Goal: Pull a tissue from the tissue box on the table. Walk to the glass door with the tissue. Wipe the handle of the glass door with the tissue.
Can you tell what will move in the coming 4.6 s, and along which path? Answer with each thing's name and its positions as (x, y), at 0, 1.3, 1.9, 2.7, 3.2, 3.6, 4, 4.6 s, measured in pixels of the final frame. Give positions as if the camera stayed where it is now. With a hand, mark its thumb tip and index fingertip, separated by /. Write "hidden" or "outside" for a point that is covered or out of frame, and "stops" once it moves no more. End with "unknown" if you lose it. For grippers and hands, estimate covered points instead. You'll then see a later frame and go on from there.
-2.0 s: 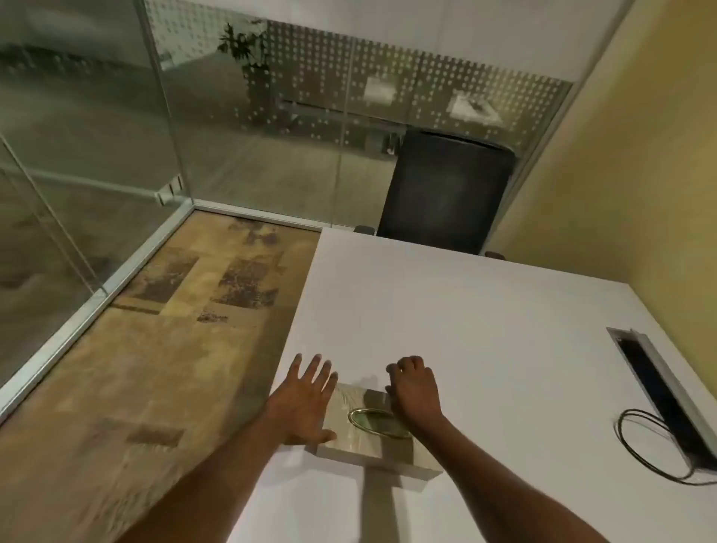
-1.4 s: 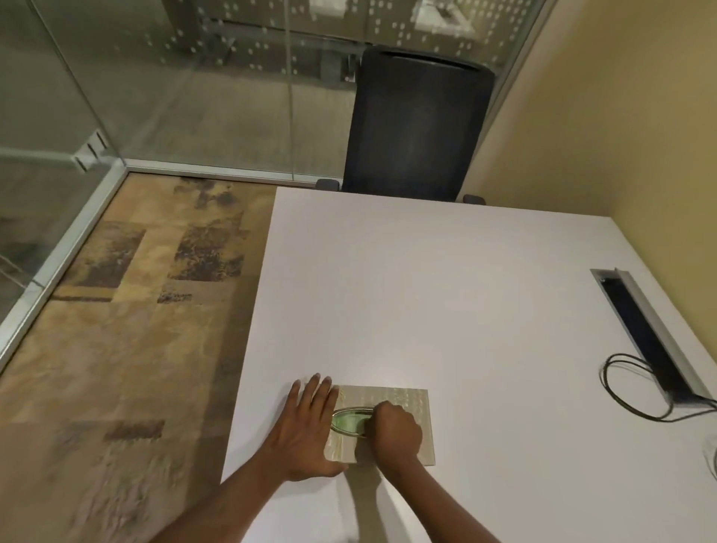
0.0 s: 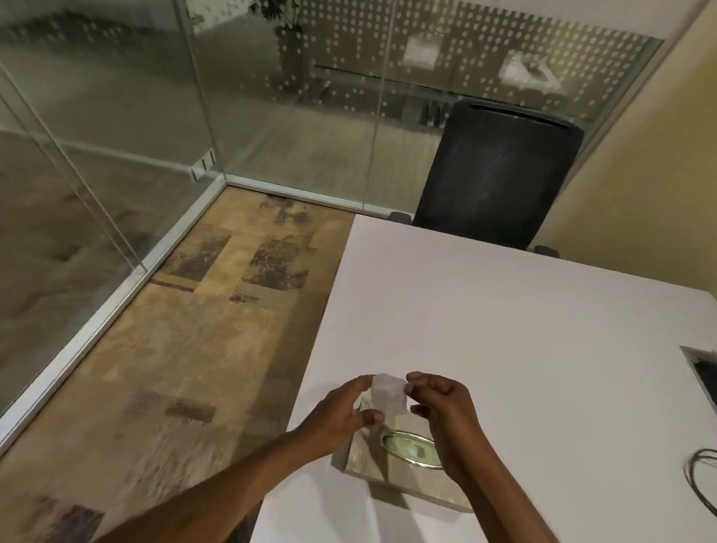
white tissue: (388, 395) hidden hidden outside outside outside outside outside

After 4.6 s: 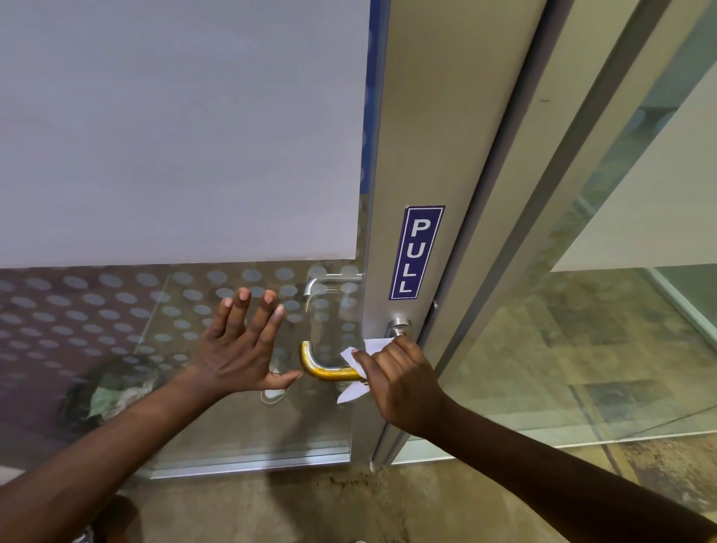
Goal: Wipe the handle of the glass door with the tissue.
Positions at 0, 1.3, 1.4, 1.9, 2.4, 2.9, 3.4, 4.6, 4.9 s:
white tissue: (360, 367) (269, 367) (272, 372) (325, 470) (386, 363) (347, 376) (300, 375) (405, 348) (375, 362)
left hand: (302, 356)/(275, 285) (272, 378)/(268, 291) (264, 379)/(265, 292) (261, 379)/(262, 293) (269, 373)/(261, 300) stops
right hand: (364, 363)/(358, 345) (297, 375)/(293, 368) (292, 373)/(291, 367) (309, 454)/(312, 462) (393, 358)/(389, 345) (354, 391)/(348, 353) (306, 388)/(305, 353) (417, 355)/(405, 348) (360, 384)/(366, 351)

